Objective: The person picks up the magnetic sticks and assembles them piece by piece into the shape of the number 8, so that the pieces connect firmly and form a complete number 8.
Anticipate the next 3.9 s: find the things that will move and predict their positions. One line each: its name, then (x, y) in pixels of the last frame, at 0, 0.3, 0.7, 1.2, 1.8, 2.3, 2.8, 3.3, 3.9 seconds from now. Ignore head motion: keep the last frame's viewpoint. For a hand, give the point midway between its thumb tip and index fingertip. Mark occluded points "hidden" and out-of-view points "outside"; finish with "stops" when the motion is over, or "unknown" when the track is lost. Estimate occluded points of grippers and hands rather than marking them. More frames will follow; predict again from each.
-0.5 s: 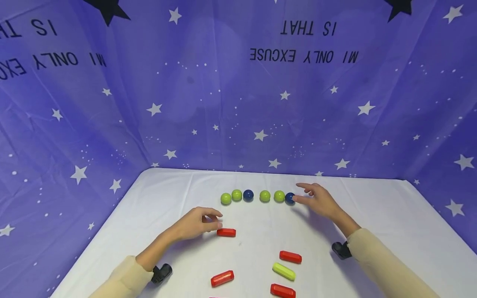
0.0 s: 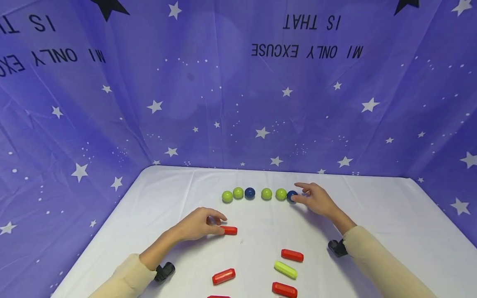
red magnetic stick: (228, 230) (228, 230) (228, 230) (228, 230) (228, 229) (228, 229) (229, 228) (229, 229) (245, 220)
dark blue magnetic ball: (292, 196) (292, 196) (292, 196) (293, 196) (293, 197) (281, 211) (275, 219) stops
left hand: (224, 228) (225, 232) (225, 232) (225, 232) (225, 232) (225, 231) (225, 231) (226, 231) (242, 223)
right hand: (293, 192) (292, 192) (291, 193) (292, 196) (292, 197) (280, 212) (273, 222) stops

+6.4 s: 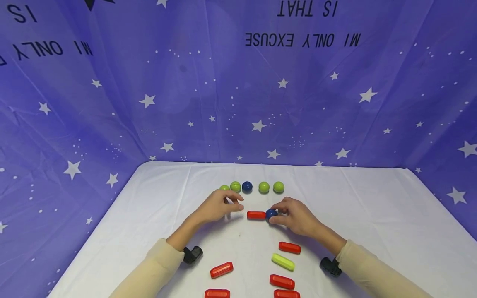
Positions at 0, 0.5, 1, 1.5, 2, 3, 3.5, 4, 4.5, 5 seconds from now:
green magnetic ball: (224, 190) (224, 190) (225, 191) (225, 191) (224, 191) (237, 211) (239, 217) stops
left hand: (241, 205) (219, 186) (224, 189) (225, 191) (224, 190) (237, 213) (239, 220) stops

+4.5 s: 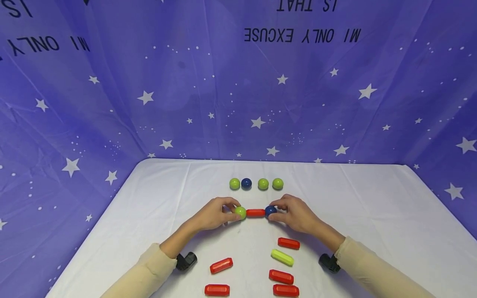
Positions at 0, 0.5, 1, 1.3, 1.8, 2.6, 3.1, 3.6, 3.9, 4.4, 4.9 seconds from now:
red magnetic stick: (221, 266) (221, 266) (221, 266) (221, 266) (221, 266) (221, 265) (222, 256) (227, 230) (231, 226) stops
left hand: (239, 214) (239, 214) (239, 214) (236, 214) (223, 239) (223, 270) (223, 258) (227, 230) (231, 227) stops

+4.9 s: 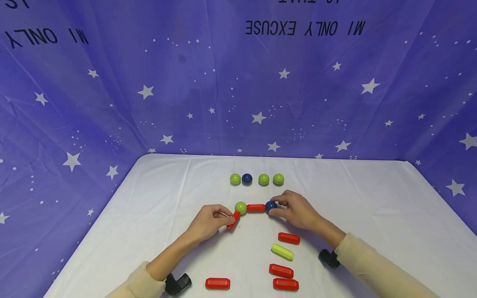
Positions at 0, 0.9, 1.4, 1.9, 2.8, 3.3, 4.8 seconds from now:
left hand: (232, 221) (237, 221) (239, 222) (238, 220) (231, 174) (235, 178) (234, 177)

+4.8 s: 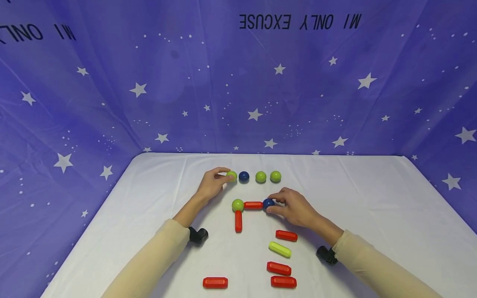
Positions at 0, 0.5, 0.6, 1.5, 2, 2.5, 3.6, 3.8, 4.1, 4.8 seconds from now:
green magnetic ball: (231, 177) (229, 178) (229, 181) (230, 192) (232, 204) (233, 217) (234, 237) stops
left hand: (230, 175) (227, 177) (227, 179) (228, 191) (232, 202) (233, 218) (234, 238) (234, 238) (237, 237) (240, 232)

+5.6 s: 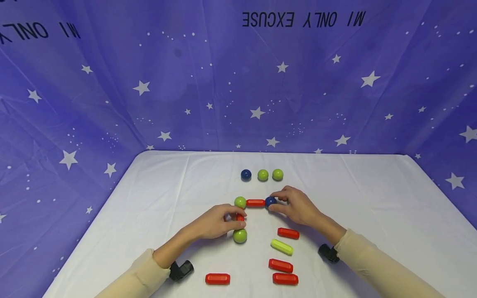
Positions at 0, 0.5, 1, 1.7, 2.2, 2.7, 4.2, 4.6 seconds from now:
left hand: (245, 223) (245, 223) (243, 222) (242, 236) stops

